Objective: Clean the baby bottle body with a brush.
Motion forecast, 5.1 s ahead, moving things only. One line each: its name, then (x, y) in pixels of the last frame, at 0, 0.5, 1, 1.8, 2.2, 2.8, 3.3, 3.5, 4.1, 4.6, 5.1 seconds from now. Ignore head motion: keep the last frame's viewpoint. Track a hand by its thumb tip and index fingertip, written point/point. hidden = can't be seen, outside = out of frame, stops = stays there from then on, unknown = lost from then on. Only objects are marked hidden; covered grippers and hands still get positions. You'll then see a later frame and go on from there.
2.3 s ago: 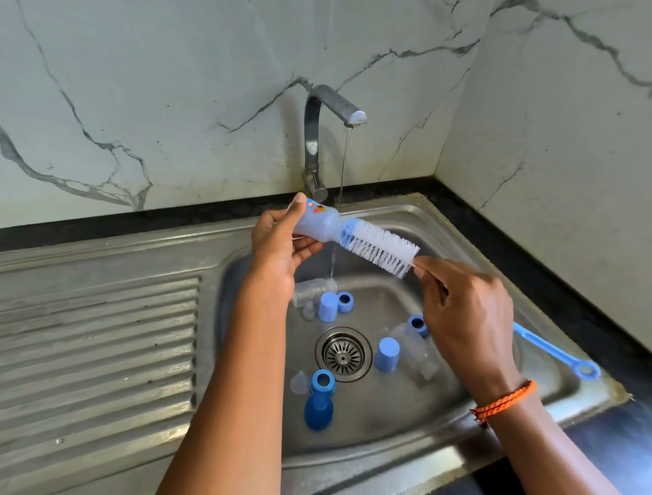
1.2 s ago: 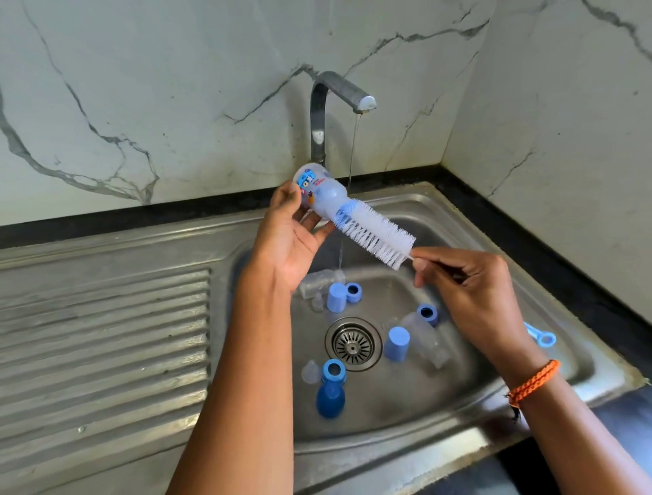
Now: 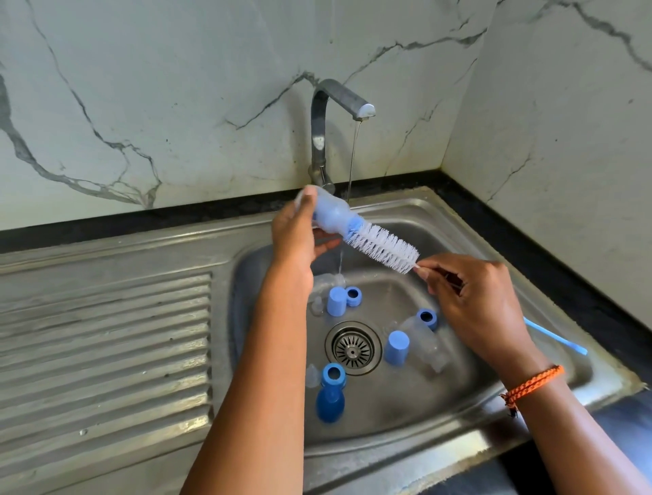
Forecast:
blue and white bottle brush: (387, 248) (396, 249) (406, 250) (438, 239) (440, 240) (439, 242) (440, 241) (439, 242) (437, 244) (426, 251) (341, 255)
small baby bottle with cartoon print: (329, 211) (337, 216) (310, 222) (335, 214) (336, 221) (351, 215) (338, 217) (341, 209) (329, 213) (332, 203) (194, 216)
left hand: (310, 191)/(318, 200) (319, 194)/(326, 204) (296, 211)/(297, 212) (318, 216)/(339, 221) (317, 221)/(344, 228) (367, 234)/(341, 213) (356, 229)/(330, 210) (359, 224)/(332, 202) (336, 215)/(324, 173) (342, 215)/(332, 174) (199, 219)/(182, 176)
right hand: (425, 269)/(420, 269) (435, 268)/(428, 266) (445, 270)/(435, 268) (475, 269)/(467, 271) (477, 269)/(465, 268) (478, 269)/(465, 267) (478, 269)/(464, 265) (476, 269)/(464, 265) (473, 266)/(462, 264) (464, 275)/(452, 275) (381, 271)/(371, 271)

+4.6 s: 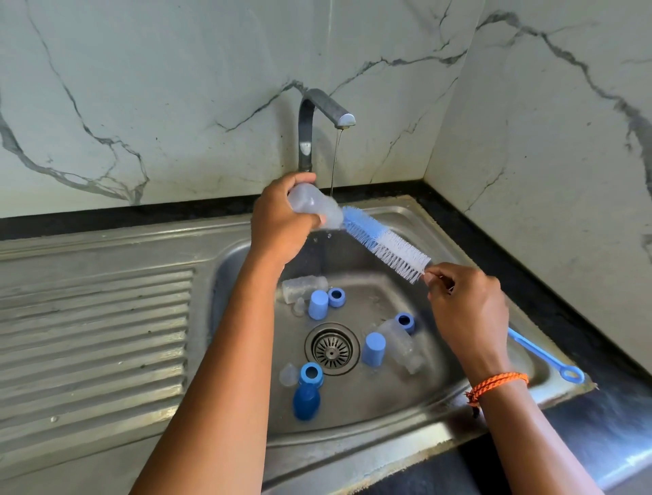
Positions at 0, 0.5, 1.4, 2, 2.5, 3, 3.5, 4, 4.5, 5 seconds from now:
blue and white bottle brush: (401, 255) (319, 255) (154, 266) (165, 269) (167, 260) (261, 216) (366, 268) (373, 260) (381, 259) (405, 225)
small baby bottle with cartoon print: (315, 206) (178, 212) outside outside outside outside outside hidden hidden hidden
small clear baby bottle: (303, 288) (303, 288) (303, 288) (303, 288) (303, 288) (303, 288) (303, 288) (310, 285) (314, 267) (310, 211)
left hand: (322, 218)/(315, 178) (183, 215)/(168, 173) outside outside outside (172, 195)/(186, 201) (292, 286)/(304, 283) (306, 286)/(302, 276) (308, 268)/(301, 258) (305, 202)/(309, 209)
right hand: (436, 279)/(425, 278) (356, 271)/(347, 271) (199, 280)/(191, 292) (204, 284)/(199, 287) (208, 275)/(202, 283) (296, 236)/(288, 241) (400, 282)/(388, 286) (409, 274)/(398, 275) (416, 272)/(406, 274) (437, 255)/(422, 258)

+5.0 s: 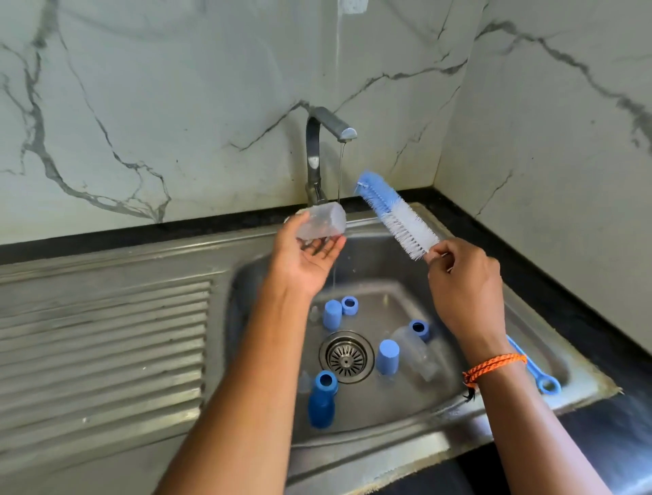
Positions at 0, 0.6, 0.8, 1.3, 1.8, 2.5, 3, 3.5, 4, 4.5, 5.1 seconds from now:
blue and white bottle brush: (411, 231) (398, 240) (390, 254) (386, 257) (395, 257) (384, 267) (394, 253) (394, 251) (404, 258) (389, 243) (379, 237)
small clear baby bottle: (319, 221) (320, 240) (319, 239) (320, 243) (324, 239) (316, 243) (326, 241) (331, 238) (333, 238) (348, 243) (340, 244)
left hand: (313, 212)/(318, 220) (310, 232)/(326, 240) (310, 232)/(327, 240) (319, 230)/(330, 240) (315, 230)/(330, 241) (310, 232)/(324, 243) (317, 232)/(330, 244) (320, 230)/(335, 242) (333, 227)/(334, 230) (342, 237)/(348, 242) (331, 238)/(343, 240)
right hand: (443, 258)/(429, 263) (435, 262)/(431, 274) (432, 282)/(430, 291) (436, 293)/(425, 293) (436, 291)/(434, 296) (437, 307)/(411, 284) (440, 290)/(430, 282) (441, 290)/(429, 282) (456, 297)/(442, 285) (441, 278)/(425, 271) (433, 272)/(422, 270)

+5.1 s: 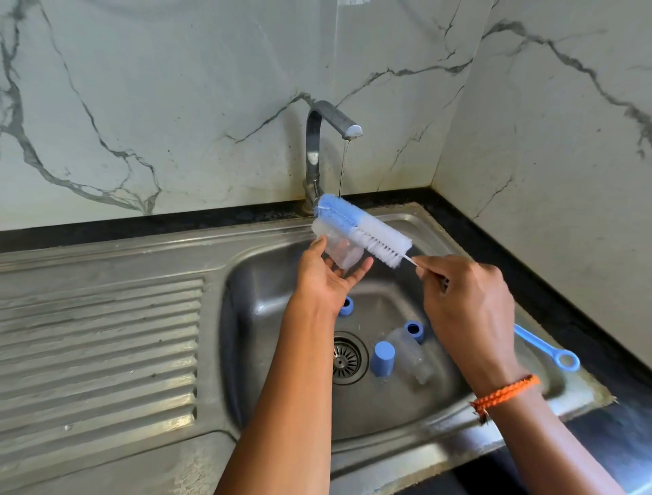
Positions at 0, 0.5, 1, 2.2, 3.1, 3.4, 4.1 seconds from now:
blue and white bottle brush: (381, 239) (419, 288) (392, 260) (395, 242) (387, 235) (415, 290) (398, 278)
small clear baby bottle: (338, 244) (332, 246) (329, 246) (340, 235) (341, 233) (328, 233) (322, 227)
left hand: (329, 237)/(342, 240) (315, 236)/(337, 237) (313, 225)/(332, 232) (333, 227)/(340, 234) (343, 227)/(346, 236) (322, 230)/(333, 236) (317, 213)/(331, 223)
right hand: (436, 277)/(424, 275) (478, 336)/(460, 320) (449, 302)/(433, 297) (445, 284)/(433, 278) (433, 276)/(419, 264) (472, 340)/(457, 322) (444, 318)/(430, 310)

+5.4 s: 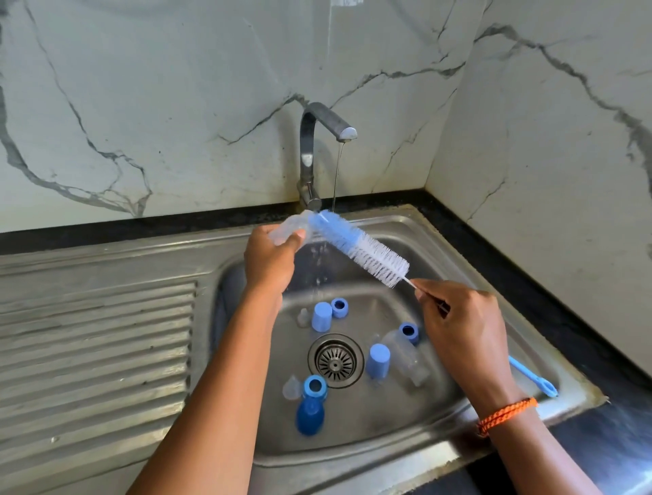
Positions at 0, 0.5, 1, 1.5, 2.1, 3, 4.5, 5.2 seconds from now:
small clear baby bottle: (291, 229) (288, 230) (309, 237) (280, 222) (287, 227) (304, 233) (298, 241) (297, 245)
left hand: (298, 228)/(288, 227) (300, 232)/(287, 227) (316, 252)/(306, 224) (283, 222)/(276, 223) (284, 230)/(279, 222) (295, 234)/(295, 224) (285, 234)/(281, 231) (285, 235)/(282, 233)
right hand: (429, 295)/(416, 289) (424, 296)/(410, 287) (420, 285)/(407, 275) (425, 292)/(415, 283) (438, 293)/(428, 281) (434, 293)/(424, 282) (426, 292)/(417, 284) (422, 294)/(412, 288)

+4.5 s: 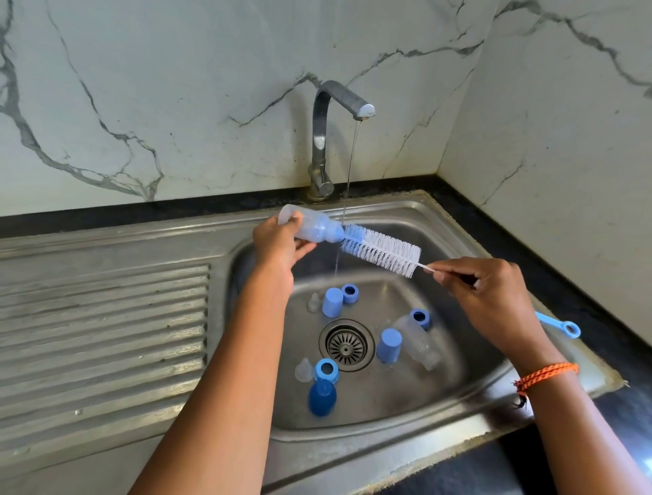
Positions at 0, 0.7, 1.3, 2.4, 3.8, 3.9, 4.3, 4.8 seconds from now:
blue and white bottle brush: (390, 253) (388, 254) (392, 258) (392, 257) (393, 254) (401, 253) (420, 248) (427, 244)
small clear baby bottle: (311, 225) (309, 228) (291, 225) (310, 225) (338, 230) (316, 226) (295, 227) (325, 228)
left hand: (297, 217)/(294, 215) (298, 219)/(294, 216) (277, 216)/(270, 214) (299, 216)/(297, 216) (326, 221)/(323, 218) (307, 219)/(301, 217) (285, 227)/(281, 221) (316, 232)/(316, 231)
right hand: (441, 275)/(432, 267) (437, 278)/(428, 271) (445, 281)/(436, 274) (444, 280)/(434, 272) (443, 278)/(434, 271) (451, 274)/(442, 267) (466, 272)/(460, 266) (474, 267)/(467, 259)

